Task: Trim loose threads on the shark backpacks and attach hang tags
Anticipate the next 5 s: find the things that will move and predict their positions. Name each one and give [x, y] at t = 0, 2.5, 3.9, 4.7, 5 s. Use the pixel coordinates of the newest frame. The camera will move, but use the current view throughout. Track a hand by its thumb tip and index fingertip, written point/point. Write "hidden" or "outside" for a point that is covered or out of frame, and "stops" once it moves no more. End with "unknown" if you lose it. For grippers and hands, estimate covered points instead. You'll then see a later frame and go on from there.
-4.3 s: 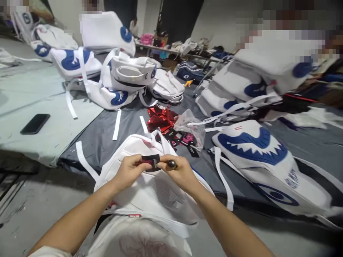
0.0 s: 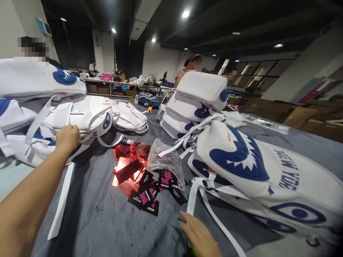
white shark backpack: [78, 116] outside outside outside outside
green thread trimming tool: [191, 246] outside outside outside outside
right hand: [182, 243]/[166, 224] outside outside outside outside

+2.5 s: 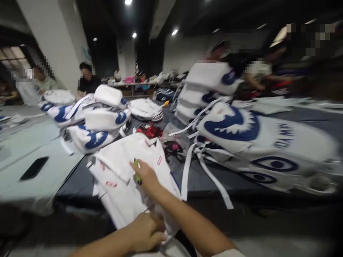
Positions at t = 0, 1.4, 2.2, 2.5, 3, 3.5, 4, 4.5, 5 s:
white shark backpack: [134, 186] [126, 184] [128, 173] [123, 174] [122, 173] [122, 173] [122, 174] [123, 173] [128, 177]
green thread trimming tool: [137, 172] [150, 186] [156, 179] [158, 157] [152, 160] [152, 157] [152, 157] [154, 157] [153, 160]
right hand: [139, 173]/[135, 163] [146, 186]/[144, 179] [152, 178]/[151, 169] [149, 157]/[152, 160] [145, 159]/[148, 162] [144, 157]/[147, 163] [144, 157]/[147, 165] [144, 158]/[146, 164] [146, 162]/[147, 165]

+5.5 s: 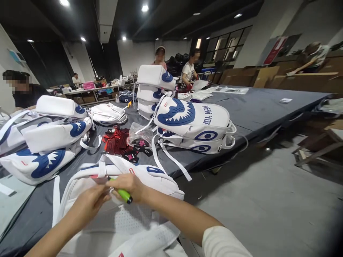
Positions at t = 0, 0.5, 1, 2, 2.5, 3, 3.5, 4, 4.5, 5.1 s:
white shark backpack: [118, 214] [115, 204] [109, 204] [114, 204] [115, 206] [115, 203] [115, 203] [111, 201] stops
green thread trimming tool: [122, 193] [118, 201] [119, 186] [117, 170] [119, 171] [118, 170] [118, 169] [116, 174] [117, 177] [117, 178]
left hand: [105, 194]/[109, 192] [103, 176]/[103, 158] [108, 180]/[107, 157] [109, 179]/[109, 157] [110, 179]/[110, 156] [109, 174]/[112, 157] [109, 173]/[113, 156] [110, 177]/[109, 156] stops
right hand: [111, 193]/[104, 186] [110, 198]/[104, 196] [112, 186]/[107, 183] [116, 170]/[114, 164] [116, 174]/[113, 163] [117, 170]/[114, 162] [116, 170]/[114, 162] [113, 177]/[112, 176] [117, 179]/[112, 182] [116, 180]/[113, 182]

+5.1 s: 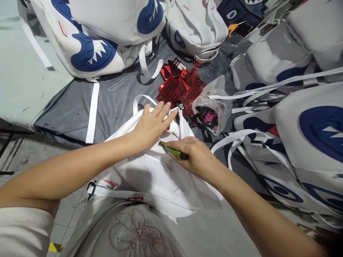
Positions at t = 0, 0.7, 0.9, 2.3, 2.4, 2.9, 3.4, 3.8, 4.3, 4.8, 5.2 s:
white shark backpack: [153, 166] [155, 172] [157, 178] [161, 182] [164, 182] [152, 174] [154, 173] [154, 170] stops
green thread trimming tool: [174, 151] [174, 156] [172, 150] [195, 172] [153, 153] [143, 127] [149, 140] [147, 137] [144, 134] stops
left hand: [160, 133]/[176, 111] [145, 137]/[155, 98] [144, 138]/[155, 102] [133, 157]/[140, 156] [134, 155]/[140, 154] [140, 155]/[139, 156] [141, 140]/[150, 103] [134, 132]/[151, 101] [136, 131]/[152, 102] stops
right hand: [171, 152]/[164, 149] [164, 158]/[160, 149] [155, 150]/[153, 151] [181, 158]/[174, 152] [157, 148]/[154, 149] [142, 131]/[145, 126] [149, 142]/[150, 139] [146, 138]/[150, 136] [146, 133]/[148, 133] stops

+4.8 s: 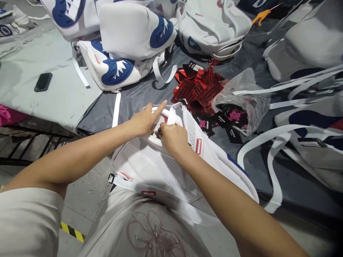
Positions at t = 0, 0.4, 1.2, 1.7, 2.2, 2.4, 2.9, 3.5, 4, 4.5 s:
white shark backpack: [170, 166] [171, 165] [171, 166] [177, 169] [176, 168] [176, 168] [171, 166] stops
green thread trimming tool: [160, 132] [161, 132] [163, 133] [163, 134] [164, 134] [164, 133] [167, 135] [167, 133] [227, 139] [171, 136]
right hand: [161, 131]/[163, 131] [163, 131]/[164, 132] [165, 135]/[164, 134] [167, 135]/[164, 135] [167, 134]/[164, 134] [168, 135]/[164, 134] [167, 135]/[169, 129] [169, 132]/[168, 131] [234, 121]/[222, 129] [168, 138]/[167, 136]

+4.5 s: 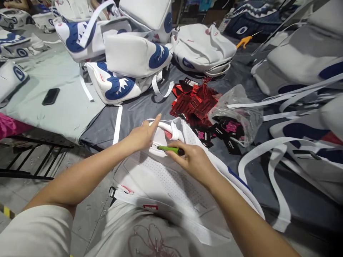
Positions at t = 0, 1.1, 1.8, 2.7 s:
black hang tag: hidden [208, 132] [240, 127] [187, 187]
left hand: [151, 141]/[160, 115] [150, 139]/[159, 115] [159, 136]/[164, 111] [180, 196]/[181, 195]
right hand: [168, 152]/[167, 149] [206, 138]/[215, 134] [238, 129]/[234, 125] [204, 186]/[191, 186]

